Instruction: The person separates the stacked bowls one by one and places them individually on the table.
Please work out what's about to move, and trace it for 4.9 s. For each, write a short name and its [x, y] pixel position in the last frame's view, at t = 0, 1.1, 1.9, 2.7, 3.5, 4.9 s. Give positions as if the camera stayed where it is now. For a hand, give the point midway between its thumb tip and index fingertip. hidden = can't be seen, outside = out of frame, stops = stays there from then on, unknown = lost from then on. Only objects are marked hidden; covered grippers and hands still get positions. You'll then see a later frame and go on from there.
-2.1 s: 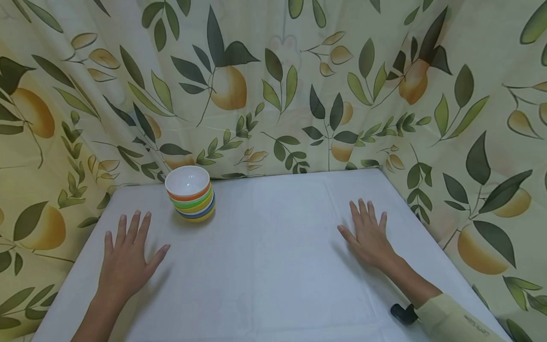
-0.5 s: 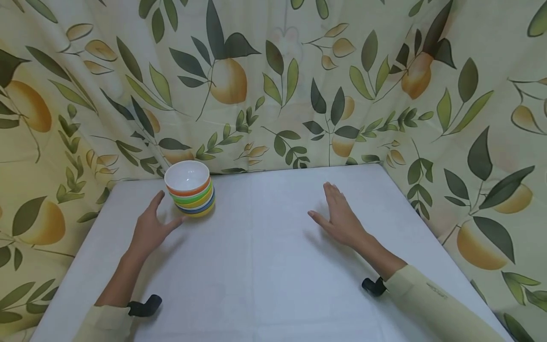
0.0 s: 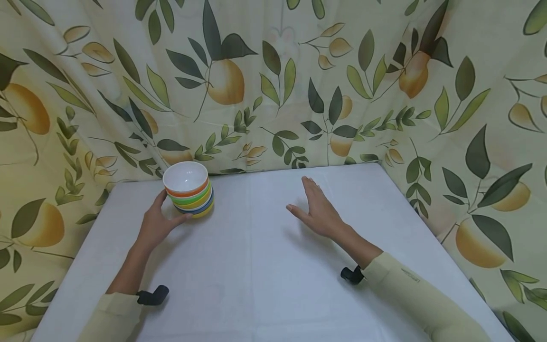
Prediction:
white bowl: [185, 177] [185, 177] [191, 174] [200, 171] [203, 167] [201, 160]
orange bowl: [187, 193] [187, 192] [193, 189] [198, 187] [196, 183] [204, 181]
stack of colorful bowls: [192, 201] [192, 201] [197, 198] [205, 196] [210, 192] [210, 192]
left hand: [188, 202] [197, 204] [202, 200] [210, 197] [215, 193] [215, 193]
right hand: [305, 191] [254, 177] [238, 171] [223, 168] [218, 168] [214, 162]

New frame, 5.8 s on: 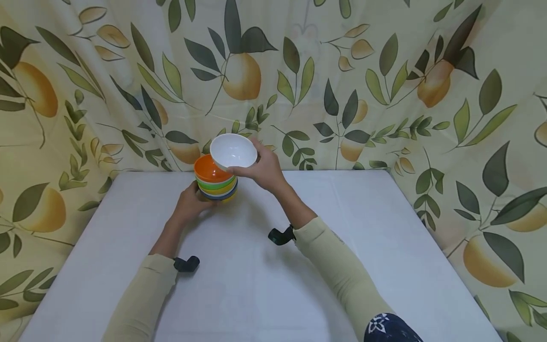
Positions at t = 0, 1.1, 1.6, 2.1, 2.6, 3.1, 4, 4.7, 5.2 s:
white bowl: [233, 153] [254, 169] [257, 172] [262, 172] [262, 175] [260, 176] [256, 183] stops
right hand: [245, 154] [266, 170] [268, 173] [270, 175] [271, 178] [270, 179] [268, 188] stops

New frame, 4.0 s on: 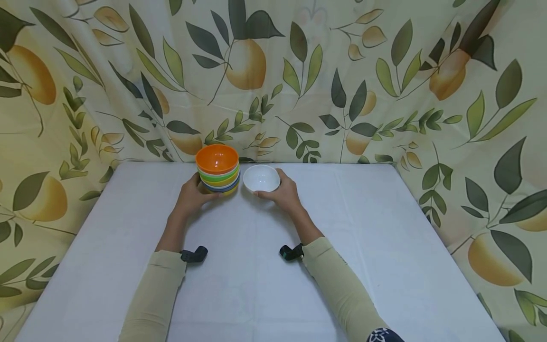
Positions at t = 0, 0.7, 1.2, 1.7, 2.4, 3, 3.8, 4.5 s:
right hand: [272, 181] [273, 183] [274, 182] [277, 179] [266, 164] [238, 155] [228, 161] [228, 161]

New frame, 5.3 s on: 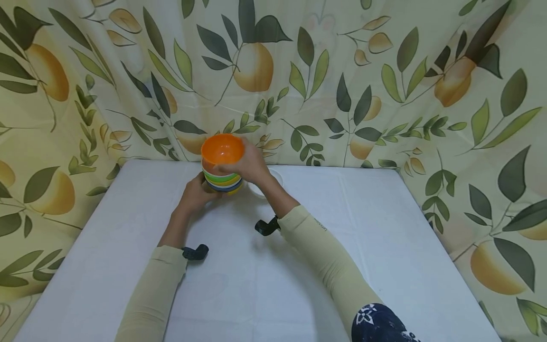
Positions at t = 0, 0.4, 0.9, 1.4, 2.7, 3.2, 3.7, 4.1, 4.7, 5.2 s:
orange bowl: [222, 150] [233, 145] [248, 144] [268, 141] [295, 146] [301, 153] [304, 160] [307, 165] [309, 170] [307, 174]
right hand: [236, 151] [244, 146] [257, 145] [279, 142] [304, 148] [311, 154] [314, 161] [318, 166] [319, 171] [318, 176]

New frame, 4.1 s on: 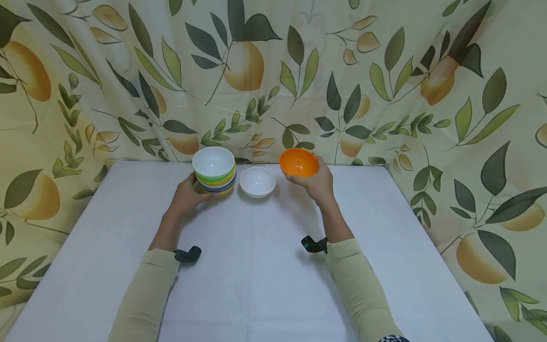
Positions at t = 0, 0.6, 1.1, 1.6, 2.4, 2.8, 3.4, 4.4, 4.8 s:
orange bowl: [299, 163] [301, 168] [300, 173] [300, 178] [298, 181] stops
right hand: [309, 164] [310, 169] [309, 174] [310, 180] [311, 182] [310, 183] [313, 180] [258, 152] [236, 153]

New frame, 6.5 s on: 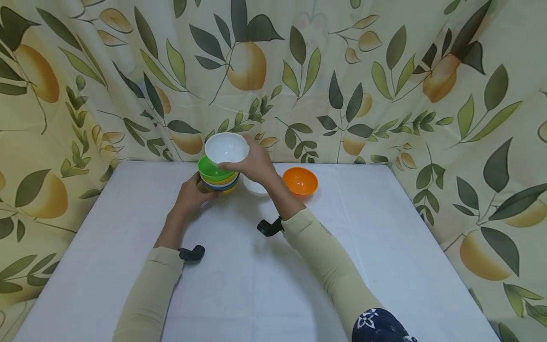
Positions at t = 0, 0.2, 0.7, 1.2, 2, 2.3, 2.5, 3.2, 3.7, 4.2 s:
white bowl: [227, 150] [231, 148] [252, 149] [277, 151] [308, 157] [314, 162] [318, 165] [332, 172] [335, 175] [337, 179]
right hand: [238, 150] [243, 149] [264, 149] [289, 152] [318, 159] [324, 164] [328, 166] [341, 174] [347, 177] [349, 181]

